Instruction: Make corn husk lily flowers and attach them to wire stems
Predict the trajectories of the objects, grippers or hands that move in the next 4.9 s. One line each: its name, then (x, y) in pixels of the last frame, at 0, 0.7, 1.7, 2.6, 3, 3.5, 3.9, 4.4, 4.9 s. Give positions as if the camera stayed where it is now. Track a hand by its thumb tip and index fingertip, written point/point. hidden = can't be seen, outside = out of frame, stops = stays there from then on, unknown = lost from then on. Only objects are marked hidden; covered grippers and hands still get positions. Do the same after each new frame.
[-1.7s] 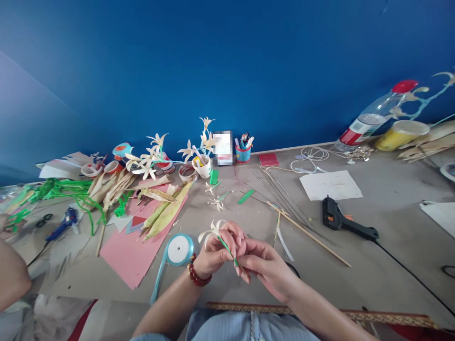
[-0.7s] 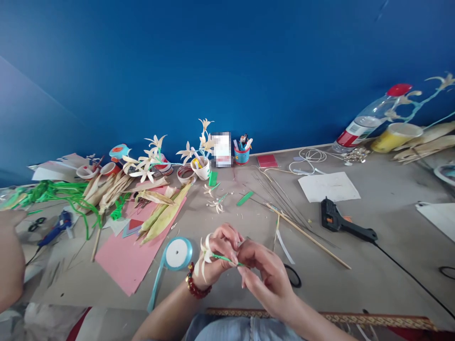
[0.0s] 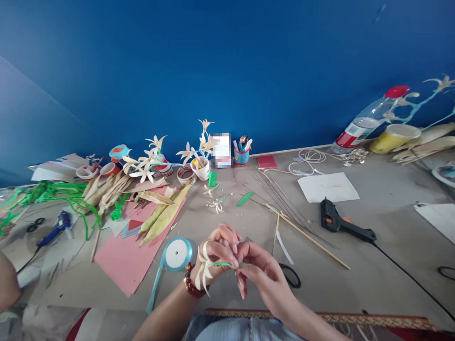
corn husk lily with green stem: (209, 265) (213, 277) (210, 254) (217, 239) (218, 234) (216, 223) (219, 217) (219, 215) (217, 213)
left hand: (234, 268)/(234, 270) (234, 276)/(238, 278) (235, 261)/(235, 262) (238, 256)/(239, 254) (238, 251)/(238, 251) (232, 238)/(231, 239) (232, 234)/(229, 236) (232, 232)/(230, 235) (228, 228)/(226, 232)
right hand: (239, 263)/(239, 267) (243, 271)/(238, 266) (253, 266)/(244, 267) (246, 253)/(247, 263) (245, 249)/(247, 260) (262, 248)/(263, 252) (256, 251)/(253, 257) (244, 248)/(242, 239) (289, 239)/(285, 238)

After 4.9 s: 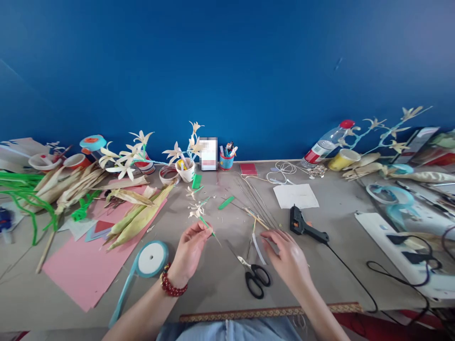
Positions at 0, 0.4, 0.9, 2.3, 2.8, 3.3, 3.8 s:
white tape strip: (258, 249) (257, 246) (232, 248) (211, 234) (207, 238) (206, 244) (213, 235)
right hand: (263, 240)/(260, 239) (254, 240)/(257, 246) (236, 244)/(233, 243) (215, 243)/(208, 246) (218, 241)/(209, 246) (218, 239)/(215, 238) (219, 239)/(219, 233)

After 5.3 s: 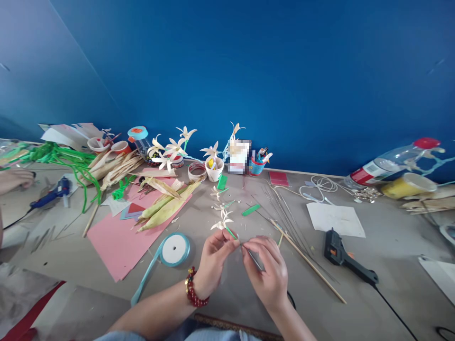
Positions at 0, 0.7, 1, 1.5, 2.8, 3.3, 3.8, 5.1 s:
white tape strip: (242, 248) (245, 262) (248, 244) hidden (251, 234) (238, 245) (237, 260) (237, 255)
right hand: (248, 250)/(244, 250) (248, 247)/(247, 253) (256, 240)/(253, 245) (264, 241)/(257, 236) (266, 239)/(261, 241) (245, 253)/(244, 247) (247, 249)/(247, 251) (248, 250)/(249, 257)

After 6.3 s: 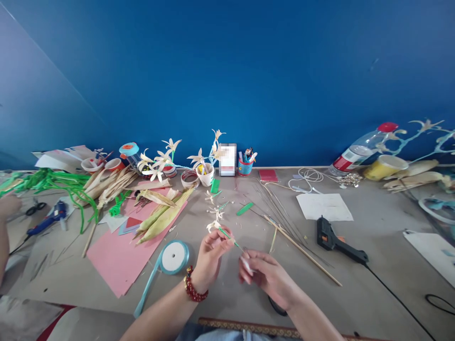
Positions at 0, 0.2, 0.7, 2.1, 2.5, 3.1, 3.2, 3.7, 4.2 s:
corn husk lily with green stem: (218, 225) (218, 224) (217, 221) (218, 222) (212, 219) (216, 221) (216, 220) (209, 222) (206, 233)
black-handled scissors: (274, 299) (274, 299) (274, 299) (274, 299) (274, 299) (274, 299) (265, 289) (269, 274) (237, 278)
white tape strip: (247, 266) (277, 244) (252, 233) (237, 253) hidden hidden hidden hidden (284, 286)
left hand: (233, 242)/(229, 244) (232, 240)/(229, 242) (232, 238)/(232, 239) (232, 237)/(230, 237) (223, 230)/(222, 230) (228, 234)/(226, 234) (227, 234)/(226, 233) (224, 232)/(223, 231) (226, 238)/(222, 236)
right hand: (247, 260)/(253, 271) (281, 237)/(301, 254) (256, 229)/(248, 222) (244, 251)/(248, 255) (282, 223)/(270, 216) (278, 275)/(281, 277) (276, 287)/(279, 284) (281, 274)/(280, 275) (249, 284)/(240, 278)

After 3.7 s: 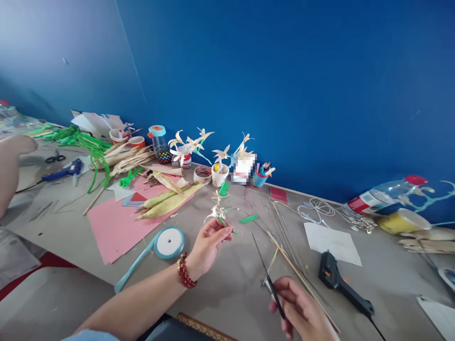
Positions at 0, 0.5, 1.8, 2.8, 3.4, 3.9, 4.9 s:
corn husk lily with green stem: (218, 215) (214, 224) (231, 217) (243, 223) (249, 225) (246, 227) (248, 229)
black-handled scissors: (271, 283) (242, 272) (259, 266) (260, 271) stops
left hand: (231, 229)/(229, 228) (233, 234)/(229, 232) (236, 234)/(232, 234) (244, 246)/(243, 244) (246, 246)/(243, 251) (240, 241)/(236, 243) (241, 241)/(238, 243)
right hand: (277, 293)/(273, 295) (245, 288)/(233, 282) (271, 274)/(269, 269) (241, 236)/(244, 238) (246, 237)/(249, 240) (244, 239)/(247, 243) (246, 241)/(250, 244)

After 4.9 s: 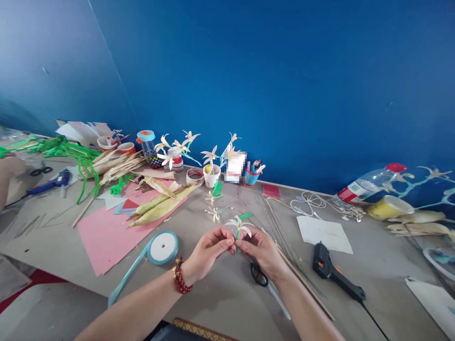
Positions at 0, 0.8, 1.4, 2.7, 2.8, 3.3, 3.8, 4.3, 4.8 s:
corn husk lily with green stem: (239, 227) (247, 231) (230, 197) stops
short thin wire piece: hidden (239, 257) (233, 236) stops
right hand: (237, 240)/(242, 243) (244, 244)/(248, 245) (240, 203)/(237, 204) (234, 202)/(233, 197) (235, 201)/(234, 196) (234, 199)/(235, 195) (241, 199)/(239, 200) (240, 239)/(236, 244) (240, 245)/(237, 247)

